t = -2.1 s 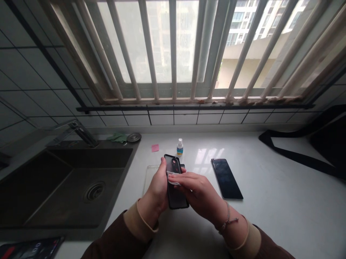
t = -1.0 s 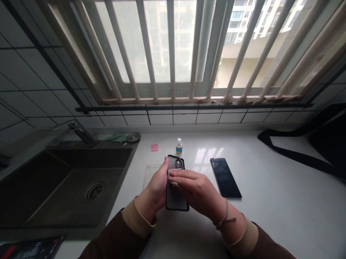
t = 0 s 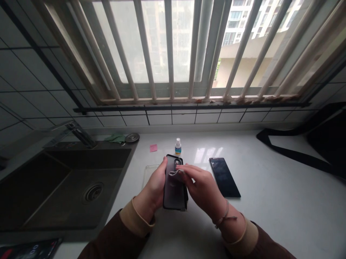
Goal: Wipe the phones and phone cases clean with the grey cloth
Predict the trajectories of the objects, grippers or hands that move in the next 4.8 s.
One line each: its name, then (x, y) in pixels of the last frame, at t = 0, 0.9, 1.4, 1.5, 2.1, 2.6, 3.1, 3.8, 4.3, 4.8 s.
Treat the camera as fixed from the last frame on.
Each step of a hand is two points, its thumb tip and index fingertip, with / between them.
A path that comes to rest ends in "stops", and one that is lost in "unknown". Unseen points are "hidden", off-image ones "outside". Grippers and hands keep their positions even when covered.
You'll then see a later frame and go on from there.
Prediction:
black-rimmed translucent phone case: (174, 183) (165, 176) (173, 182) (176, 187) (163, 173) (176, 189) (179, 201) (174, 190) (172, 183) hidden
grey cloth: (176, 174) (168, 185) (194, 161) (190, 159) (173, 189) (201, 159) (188, 163) (195, 162) (180, 163) (175, 178)
left hand: (170, 158)/(187, 164) (154, 156)/(171, 162) (168, 156)/(182, 169) (173, 158)/(187, 171) (153, 154)/(167, 158) (176, 159)/(192, 169) (185, 169)/(191, 180) (177, 162)/(181, 165) (175, 160)/(178, 160) unknown
right hand: (183, 173)/(176, 170) (176, 192)/(164, 190) (197, 157)/(190, 157) (194, 161)/(188, 157) (177, 188)/(171, 192) (206, 150)/(201, 152) (193, 158)/(188, 163) (201, 154)/(194, 156) (187, 170)/(178, 163) (182, 184)/(173, 177)

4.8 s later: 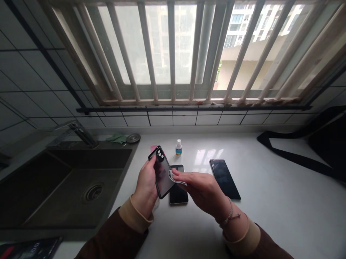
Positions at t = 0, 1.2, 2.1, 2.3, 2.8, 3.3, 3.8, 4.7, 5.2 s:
black-rimmed translucent phone case: hidden (159, 173) (151, 168) (157, 171) (175, 196) (175, 193) (176, 199) (175, 203) (167, 179)
grey cloth: (176, 178) (186, 180) (176, 199) (187, 171) (185, 164) (186, 163) (190, 163) (179, 167) (165, 191)
right hand: (182, 185)/(173, 178) (182, 168)/(176, 170) (175, 182)/(173, 192) (189, 163)/(183, 166) (190, 167)/(182, 164) (190, 166)/(182, 163) (196, 159)/(190, 163) (188, 173)/(177, 167) (177, 202)/(164, 201)

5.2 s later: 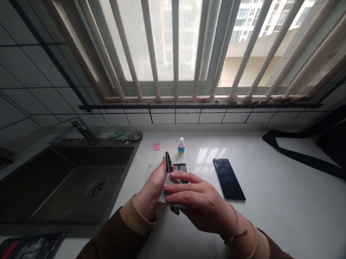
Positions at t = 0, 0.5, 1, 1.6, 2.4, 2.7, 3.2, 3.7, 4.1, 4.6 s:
black-rimmed translucent phone case: (170, 178) (171, 173) (171, 168) (155, 166) (180, 191) (179, 187) (167, 174) (176, 183) (176, 187) (164, 172)
grey cloth: (168, 191) (177, 181) (188, 165) (182, 179) (186, 163) (178, 168) (173, 193) (199, 163) (172, 173) (162, 190)
right hand: (180, 203)/(167, 201) (188, 194)/(174, 186) (189, 166)/(182, 165) (181, 172)/(175, 176) (192, 170)/(184, 158) (187, 175)/(176, 167) (184, 202)/(172, 202) (206, 156)/(196, 157) (179, 184)/(166, 173) (174, 207)/(158, 199)

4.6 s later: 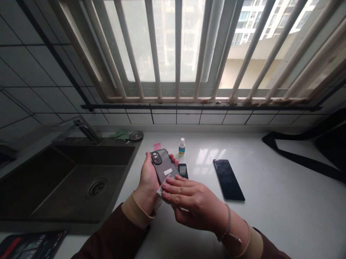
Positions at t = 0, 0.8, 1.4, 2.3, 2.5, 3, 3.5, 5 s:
black-rimmed translucent phone case: (165, 172) (177, 180) (185, 200) (183, 180) (197, 181) (207, 178) (205, 180) (207, 188)
grey cloth: (164, 189) (190, 173) (175, 172) (182, 183) (193, 176) (204, 168) hidden (250, 180)
large dark blue smartphone: (229, 179) (229, 179) (229, 179) (229, 179) (229, 179) (229, 179) (229, 179) (237, 179)
left hand: (150, 153)/(167, 153) (165, 154)/(182, 157) (170, 157)/(188, 162) (179, 157)/(173, 156) (183, 158)/(180, 157) (189, 171)/(186, 179) (193, 187)/(189, 194) (182, 227)/(185, 234)
right hand: (175, 206)/(160, 198) (196, 168)/(187, 164) (184, 187)/(171, 174) (185, 175)/(179, 181) (197, 166)/(195, 175) (205, 166)/(205, 172) (203, 170)/(203, 173) (235, 179)/(239, 183)

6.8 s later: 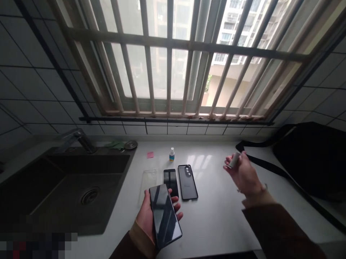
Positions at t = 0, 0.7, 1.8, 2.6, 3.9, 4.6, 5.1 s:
grey cloth: (234, 160) (179, 158) (171, 165) (183, 168) (189, 163) (163, 185) (190, 163)
large dark blue smartphone: (165, 214) (178, 180) (176, 182) (169, 175) (172, 178) (163, 174) (172, 181)
left hand: (152, 190)/(170, 191) (173, 167)/(183, 166) (169, 167)/(176, 162) (161, 164)/(175, 164) (163, 165)/(178, 168) (157, 163)/(169, 165) (169, 167)/(183, 173)
right hand: (229, 155)/(229, 164) (183, 160)/(178, 157) (178, 171)/(168, 163) (186, 163)/(182, 167) (190, 159)/(186, 161) (171, 189)/(163, 190) (193, 158)/(190, 159)

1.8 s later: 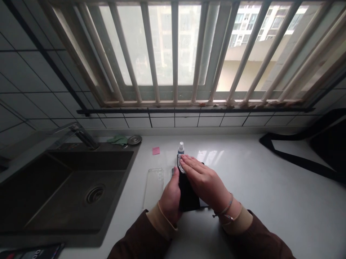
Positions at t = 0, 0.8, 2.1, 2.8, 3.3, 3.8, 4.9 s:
grey cloth: (181, 164) (197, 168) (204, 161) (171, 192) (205, 161) (196, 160) (182, 171)
large dark blue smartphone: (188, 186) (178, 176) (182, 181) (171, 175) (183, 185) (187, 196) (173, 173)
left hand: (178, 166)/(187, 159) (168, 162)/(186, 162) (170, 163)/(189, 167) (162, 161)/(177, 163) (178, 166)/(197, 175) (186, 173)/(200, 191) (167, 162)/(178, 160)
right hand: (190, 172)/(176, 161) (201, 161)/(194, 167) (206, 157)/(200, 158) (181, 197)/(170, 199) (210, 154)/(204, 155) (202, 158)/(191, 159) (190, 179)/(177, 168)

